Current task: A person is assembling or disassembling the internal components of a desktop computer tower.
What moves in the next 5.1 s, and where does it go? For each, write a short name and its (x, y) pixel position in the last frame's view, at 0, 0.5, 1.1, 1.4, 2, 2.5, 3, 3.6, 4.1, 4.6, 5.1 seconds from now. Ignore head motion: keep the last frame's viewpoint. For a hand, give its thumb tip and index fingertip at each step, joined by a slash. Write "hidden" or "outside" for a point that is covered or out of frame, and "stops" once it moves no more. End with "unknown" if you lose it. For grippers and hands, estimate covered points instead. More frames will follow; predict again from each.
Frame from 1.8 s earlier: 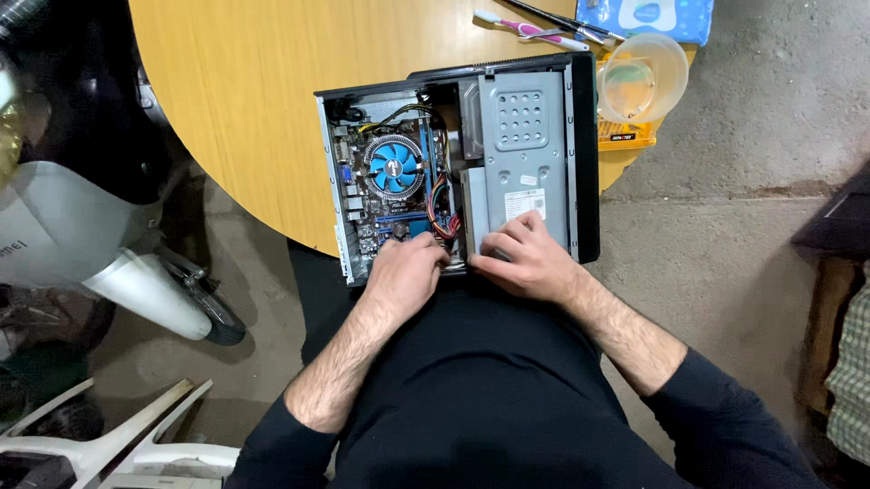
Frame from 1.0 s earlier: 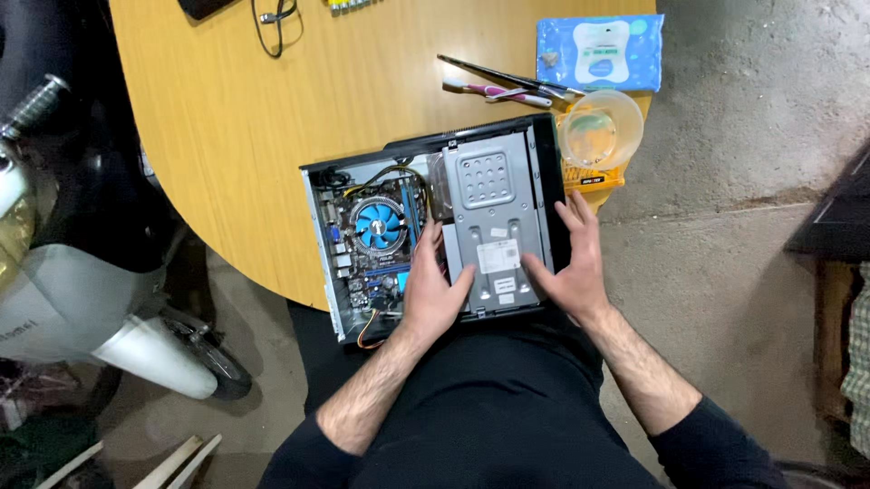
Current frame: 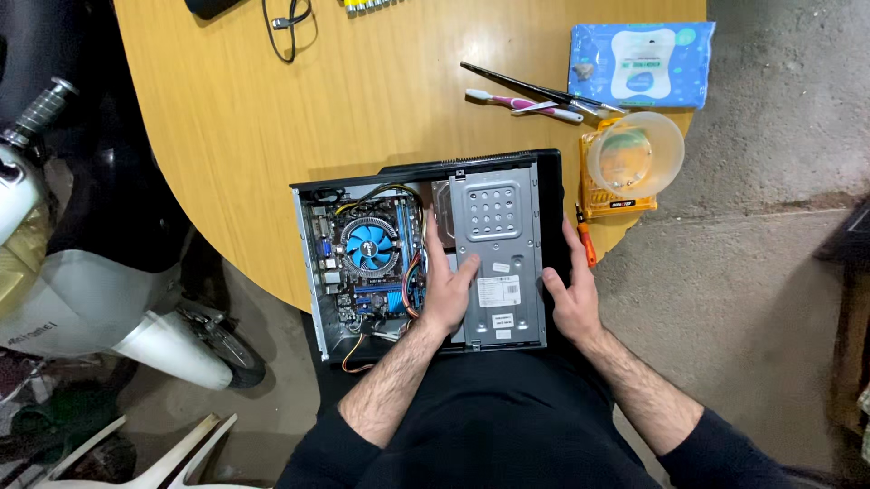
open desktop computer case: (432, 255) (414, 253) stops
orange-handled screwdriver: (586, 239) (601, 233) (669, 232) (670, 203) (523, 313) (499, 281) (481, 276) (483, 273) (502, 278) (491, 286) (474, 293)
clear round plastic container: (635, 155) (635, 155) (635, 155) (640, 147) (485, 277) stops
left hand: (474, 255)/(429, 210) (477, 275)/(449, 228) (516, 289)/(519, 272) (489, 302)/(493, 298) (498, 312)/(447, 241) (498, 314)/(449, 242) (499, 311)/(450, 241) (498, 313)/(452, 243) (486, 282)/(470, 265) (477, 280)/(468, 277) (477, 286)/(466, 282)
right hand: (546, 267)/(566, 218) (586, 241)/(601, 224) (623, 215)/(650, 194) (637, 180)/(641, 181) (514, 317)/(512, 282) (522, 274)/(531, 260) (512, 266)/(516, 262) (517, 261)/(524, 257) (536, 265)/(555, 254) (528, 278)/(547, 270) (510, 288)/(523, 272)

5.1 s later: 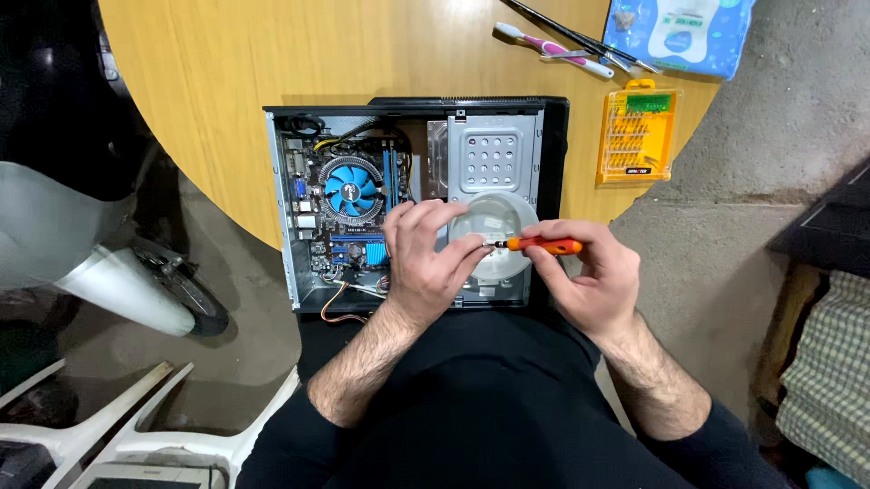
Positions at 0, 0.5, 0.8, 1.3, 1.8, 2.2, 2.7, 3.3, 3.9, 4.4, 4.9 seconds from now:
orange-handled screwdriver: (538, 244) (562, 197) (552, 141) (497, 110) (490, 109) (466, 104) hidden hidden hidden hidden hidden
small metal screw: (488, 244) (503, 201) (497, 147) hidden hidden hidden hidden hidden hidden hidden hidden
left hand: (490, 244)/(478, 240) (447, 180)/(448, 169) (459, 145)/(441, 95) (462, 151)/(443, 104) (457, 146)/(441, 102) (460, 126)/(461, 111) (461, 126)/(459, 115) (461, 145)/(455, 106) (465, 140)/(456, 108) (469, 138)/(457, 109) (469, 143)/(450, 115)
right hand: (528, 248)/(546, 232) (561, 193)/(580, 179) (547, 141)/(568, 124) (491, 112)/(501, 96) (485, 112)/(491, 97) (479, 108)/(488, 105) (471, 117)/(472, 102) (467, 101)/(479, 105) (466, 107)/(477, 103) (474, 110)/(480, 112) (466, 115)/(466, 105)

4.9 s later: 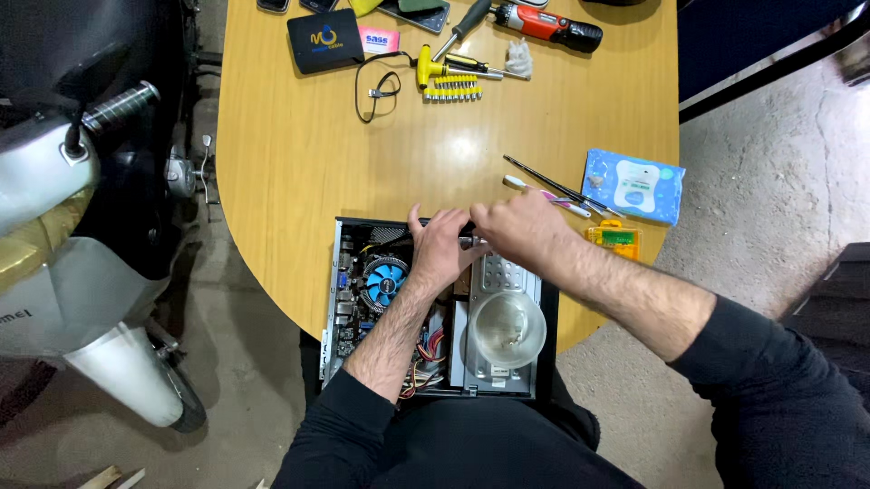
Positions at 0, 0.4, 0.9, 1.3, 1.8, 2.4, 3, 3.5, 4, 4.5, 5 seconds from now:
orange-handled screwdriver: hidden hidden hidden hidden hidden hidden hidden hidden (564, 336) (546, 345) (558, 340)
left hand: (488, 251)/(475, 229) (488, 248)/(476, 224) (484, 249)/(479, 222) (485, 249)/(481, 221) (484, 249)/(478, 224) (486, 247)/(479, 222) (485, 245)/(477, 222) (489, 247)/(479, 222) (512, 371)/(494, 280) (515, 359)/(505, 286) (516, 355)/(516, 289)
right hand: (490, 230)/(490, 223) (491, 238)/(493, 221) (497, 224)/(494, 224) (499, 221)/(498, 221) (496, 225)/(490, 225) (491, 235)/(487, 233) (491, 237)/(488, 234) (496, 227)/(499, 231) (555, 341)/(553, 328) (540, 347)/(539, 342) (554, 340)/(553, 334)

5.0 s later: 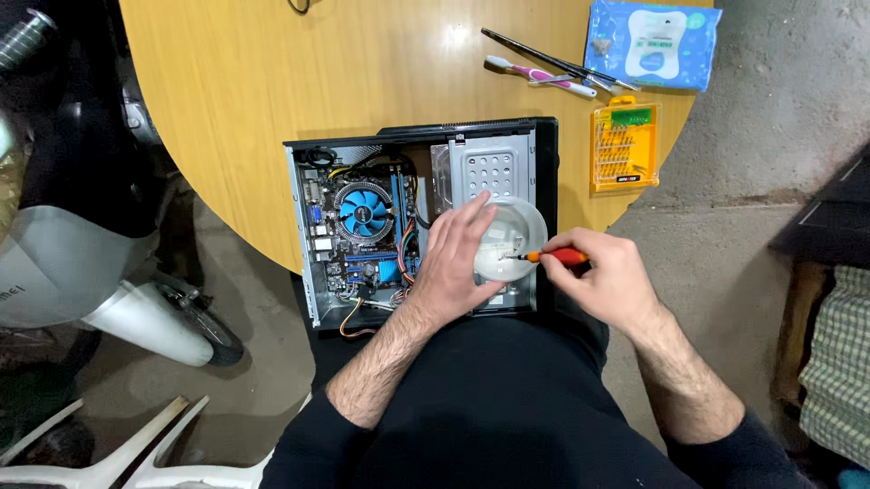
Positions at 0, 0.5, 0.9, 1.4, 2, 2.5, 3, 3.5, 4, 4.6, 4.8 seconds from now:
orange-handled screwdriver: (552, 257) (563, 245) (562, 249) (555, 253) (605, 251) (668, 282) (639, 278) (518, 318) (499, 323) (491, 323) (479, 319)
clear round plastic container: (507, 239) (506, 238) (506, 238) (506, 238) (508, 236) (644, 149) (641, 137) stops
small metal screw: hidden (507, 246) (505, 248) (506, 252) (542, 243) (600, 265) (572, 268) hidden hidden hidden hidden
left hand: (509, 277)/(497, 206) (519, 253)/(509, 236) (514, 245)/(500, 241) (516, 250)/(498, 249) (516, 274)/(500, 189) (628, 188)/(663, 98) (548, 185)/(549, 128) (471, 311)/(456, 277) (470, 313)/(458, 284) (471, 311)/(462, 288) (472, 309)/(463, 291)
right hand: (547, 258)/(546, 251) (562, 245)/(559, 236) (563, 249)/(562, 241) (554, 252)/(552, 245) (604, 247)/(602, 241) (669, 280)/(667, 277) (640, 274)/(639, 269) (509, 319)/(507, 313) (494, 327)/(493, 320) (485, 326)/(488, 317) (486, 330)/(489, 325)

